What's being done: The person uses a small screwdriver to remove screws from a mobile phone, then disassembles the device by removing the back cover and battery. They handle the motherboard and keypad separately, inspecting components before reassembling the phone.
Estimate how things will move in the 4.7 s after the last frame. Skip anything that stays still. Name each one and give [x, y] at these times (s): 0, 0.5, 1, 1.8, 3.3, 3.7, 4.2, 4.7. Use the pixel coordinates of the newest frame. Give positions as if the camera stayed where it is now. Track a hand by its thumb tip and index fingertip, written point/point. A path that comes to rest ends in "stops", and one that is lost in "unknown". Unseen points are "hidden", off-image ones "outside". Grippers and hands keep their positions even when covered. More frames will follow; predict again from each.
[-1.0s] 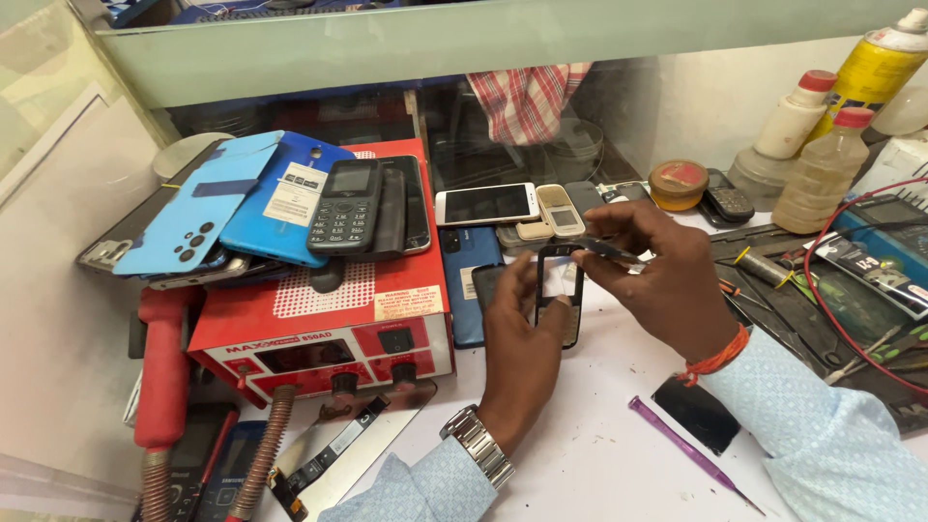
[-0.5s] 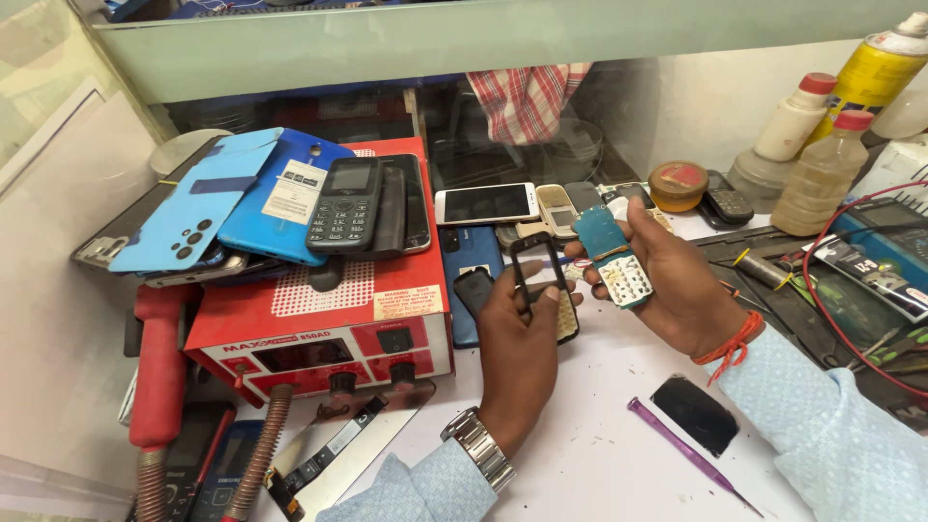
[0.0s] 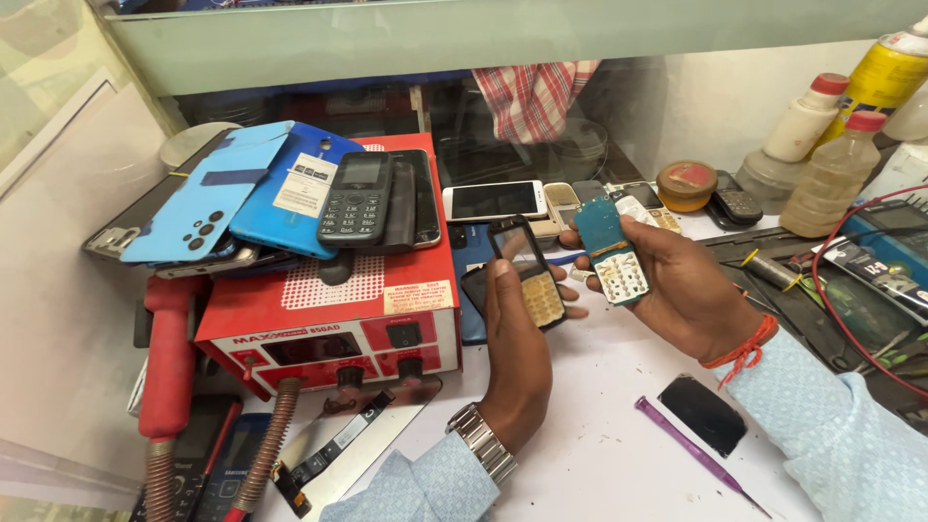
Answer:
black phone front housing with keypad: [528, 276] [549, 273] [568, 280] [557, 279] [551, 273] [552, 275] [562, 277] [565, 279]
blue phone motherboard: [610, 252] [606, 254] [585, 273] [575, 274] [578, 277] [576, 278] [629, 263] [597, 264]
left hand: [502, 263]/[535, 241] [534, 264]/[574, 263] [556, 266]/[605, 269] [547, 268]/[598, 280] [535, 266]/[592, 268] [536, 265]/[593, 269] [534, 267]/[587, 266] [542, 266]/[594, 267]
right hand: [631, 216]/[584, 218] [607, 233]/[597, 204] [581, 261]/[594, 211] [577, 265]/[583, 217] [585, 256]/[594, 226] [597, 254]/[587, 230] [634, 222]/[602, 224] [610, 229]/[585, 242]

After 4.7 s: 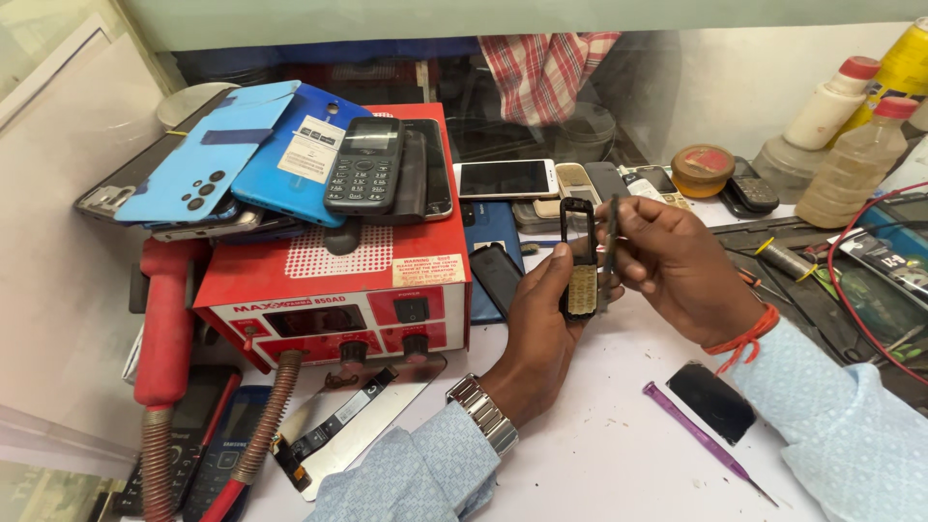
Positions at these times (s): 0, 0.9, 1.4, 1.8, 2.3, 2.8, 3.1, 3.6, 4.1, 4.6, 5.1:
blue phone motherboard: [612, 244] [597, 259] [599, 261] [601, 263] [599, 258] [594, 253] [596, 251] [582, 275] [587, 269] [570, 256] [579, 251]
left hand: [556, 244]/[609, 247] [572, 249]/[623, 257] [570, 250]/[623, 260] [568, 247]/[623, 254] [583, 255]/[620, 249] [589, 266]/[609, 254] [595, 271]/[595, 270] [572, 250]/[571, 235] [564, 253]/[568, 241] [524, 242]/[536, 227] [576, 256]/[556, 237]
right hand: [628, 208]/[600, 220] [614, 218]/[614, 214] [614, 221]/[614, 216] [614, 218]/[598, 222] [620, 215]/[611, 216] [614, 221]/[581, 218] [605, 230]/[582, 215] [580, 266]/[582, 243] [577, 267]/[570, 250] [570, 277]/[571, 254] [584, 265]/[589, 235]

